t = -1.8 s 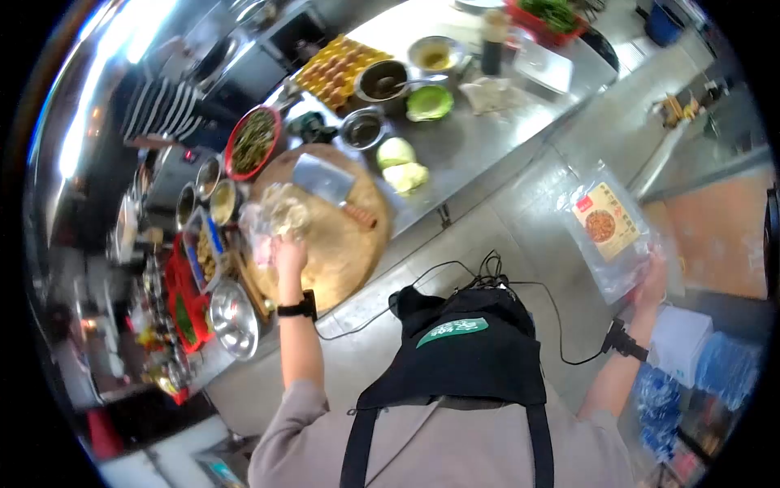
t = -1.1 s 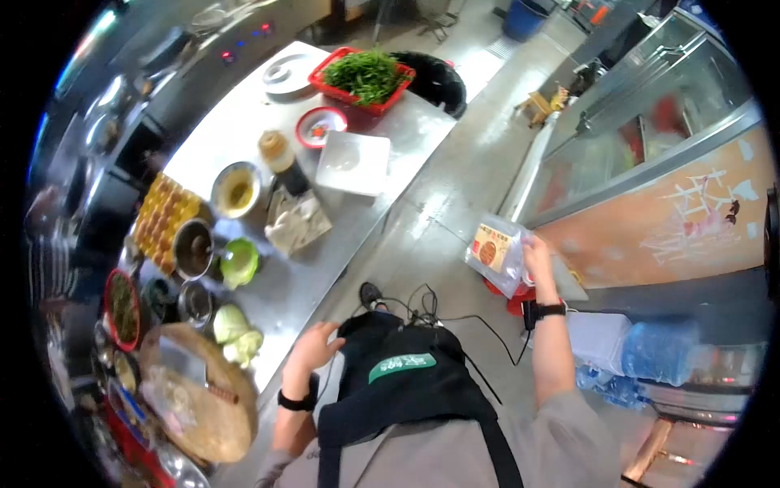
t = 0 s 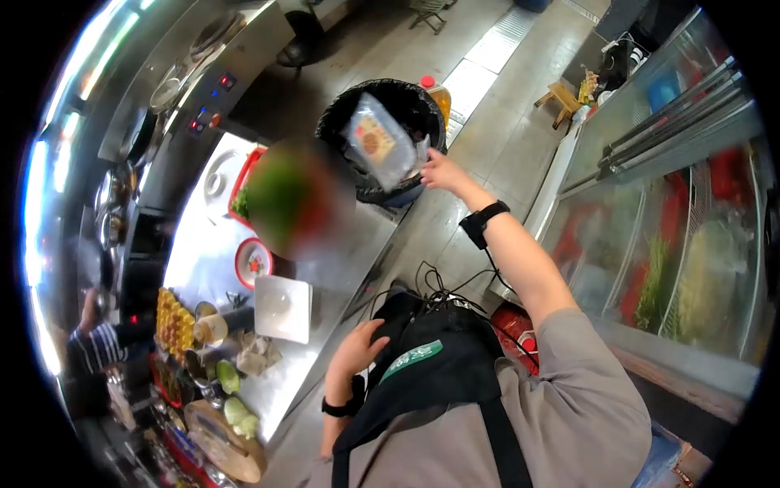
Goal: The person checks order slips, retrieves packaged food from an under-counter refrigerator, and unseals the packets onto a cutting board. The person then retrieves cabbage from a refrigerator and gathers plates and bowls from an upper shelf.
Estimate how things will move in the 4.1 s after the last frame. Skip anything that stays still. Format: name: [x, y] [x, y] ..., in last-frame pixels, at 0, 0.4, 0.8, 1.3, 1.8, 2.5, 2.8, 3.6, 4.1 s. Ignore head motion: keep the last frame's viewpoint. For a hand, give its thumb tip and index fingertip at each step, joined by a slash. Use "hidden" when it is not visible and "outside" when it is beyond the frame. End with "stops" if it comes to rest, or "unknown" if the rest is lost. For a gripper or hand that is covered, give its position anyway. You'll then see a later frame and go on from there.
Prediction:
clear plastic food package with printed label: [381, 143] [338, 149] [338, 149] hidden hidden hidden hidden hidden hidden
left hand: [386, 339]/[381, 321] [410, 260]/[405, 246] [452, 170]/[447, 160] [457, 234]/[439, 232] [391, 442]/[379, 441] outside outside outside outside
right hand: [420, 173]/[425, 152] [487, 183]/[486, 179] [539, 160]/[534, 158] [507, 142]/[499, 139] [582, 207]/[581, 203] [310, 460]/[302, 454] [232, 469]/[218, 462] outside outside

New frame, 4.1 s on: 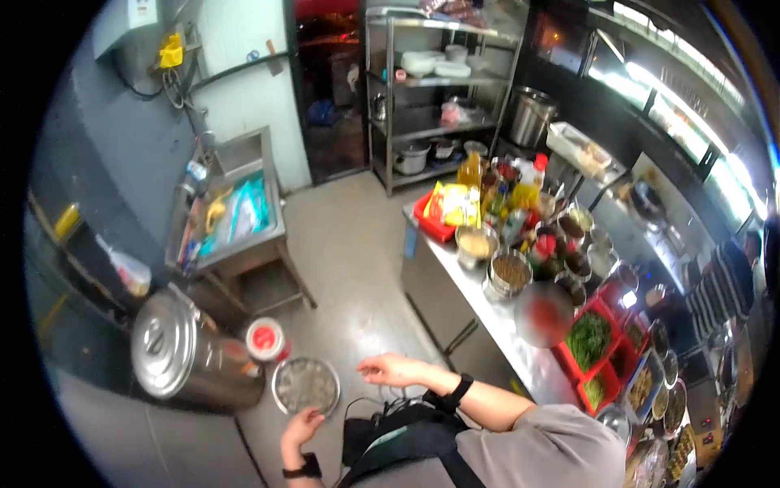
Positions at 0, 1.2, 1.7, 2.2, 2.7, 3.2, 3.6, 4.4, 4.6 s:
left hand: [325, 420]/[321, 413] [357, 93]/[366, 97] [418, 73]/[423, 76] [465, 60]/[468, 61] [477, 54]/[478, 56] [457, 54]/[454, 57] [452, 54]/[451, 56] stops
right hand: [367, 381]/[359, 370] [357, 101]/[359, 99] [428, 74]/[427, 73] [475, 68]/[476, 70] [493, 68]/[494, 71] [486, 63]/[488, 68] stops

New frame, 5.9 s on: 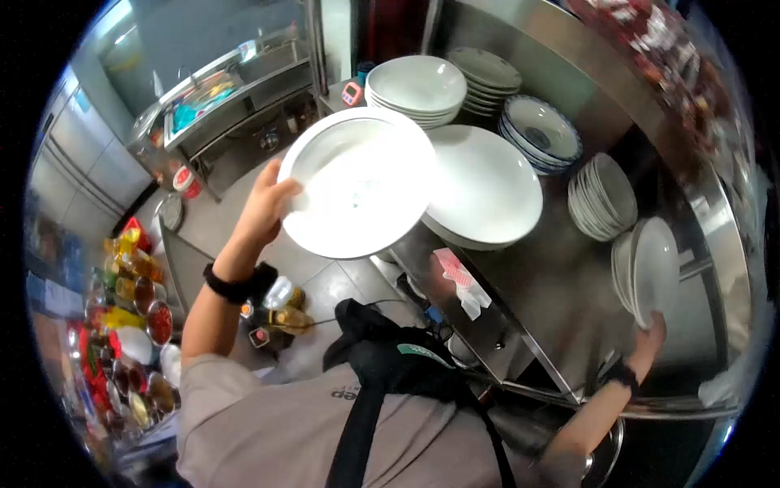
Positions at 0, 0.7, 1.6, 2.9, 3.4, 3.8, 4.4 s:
stack of plain white deep plates: [654, 271] [386, 197] [192, 100] [67, 191] [43, 240] [38, 269] [47, 328]
white bowl with blue center pattern: [358, 183] [199, 188] [155, 159] [87, 217] [68, 267] [61, 301] [58, 337]
white bowl with blue center pattern: hidden [207, 195] [162, 170] hidden hidden hidden hidden
left hand: [298, 187]/[300, 168] [182, 216]/[182, 211] [151, 175]/[149, 180] [87, 220]/[86, 228] [66, 266]/[67, 274] [53, 292]/[54, 298] [55, 332]/[58, 339]
right hand: [654, 312]/[652, 308] [380, 179]/[401, 166] [206, 77]/[210, 77] [76, 180]/[75, 183] [47, 227]/[48, 230] [39, 257]/[39, 261] [47, 319]/[47, 322]

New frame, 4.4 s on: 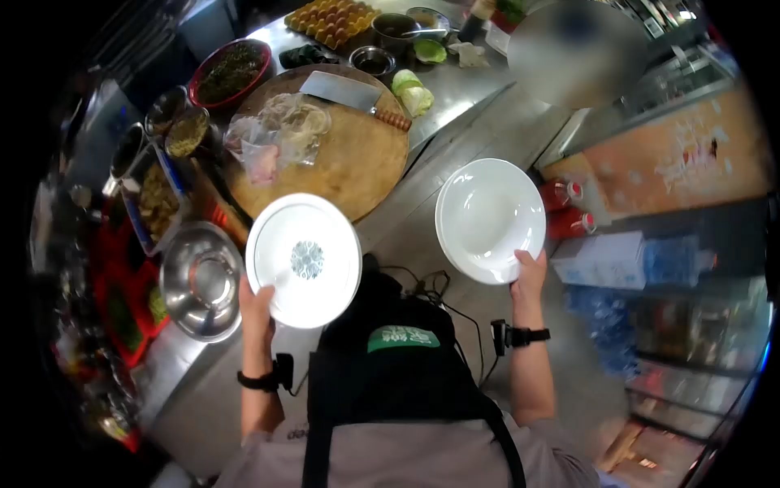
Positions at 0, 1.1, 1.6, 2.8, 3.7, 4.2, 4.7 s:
stack of plain white deep plates: [490, 221] [469, 77] [484, 72] [483, 65] stops
white bowl with blue center pattern: [305, 260] [420, 145] [476, 105] [458, 82] [359, 307] [291, 218] [286, 205]
white bowl with blue center pattern: hidden hidden hidden hidden [524, 105] [441, 107] [353, 141]
left hand: [268, 289]/[259, 266] [422, 164]/[395, 164] [460, 117]/[450, 116] [446, 87]/[438, 90] [360, 328]/[345, 336] [294, 257]/[286, 256] [290, 237]/[278, 237]
right hand: [517, 250]/[527, 234] [491, 89]/[492, 83] [505, 80]/[505, 77] [478, 88]/[472, 99] [540, 98]/[533, 86] [478, 101]/[466, 97] [384, 138]/[381, 125]

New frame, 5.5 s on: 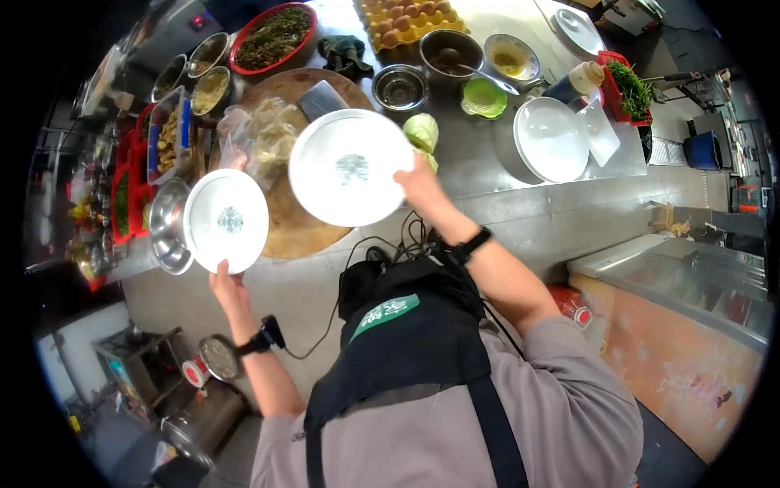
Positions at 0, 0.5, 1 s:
white bowl with blue center pattern: [227, 221] [441, 192] [454, 188]
white bowl with blue center pattern: [351, 167] [487, 170] [478, 149]
left hand: [226, 260]/[220, 250] [404, 213]/[404, 199] [430, 206]/[430, 194]
right hand: [397, 175]/[398, 156] [513, 188]/[516, 175] [498, 167]/[500, 164]

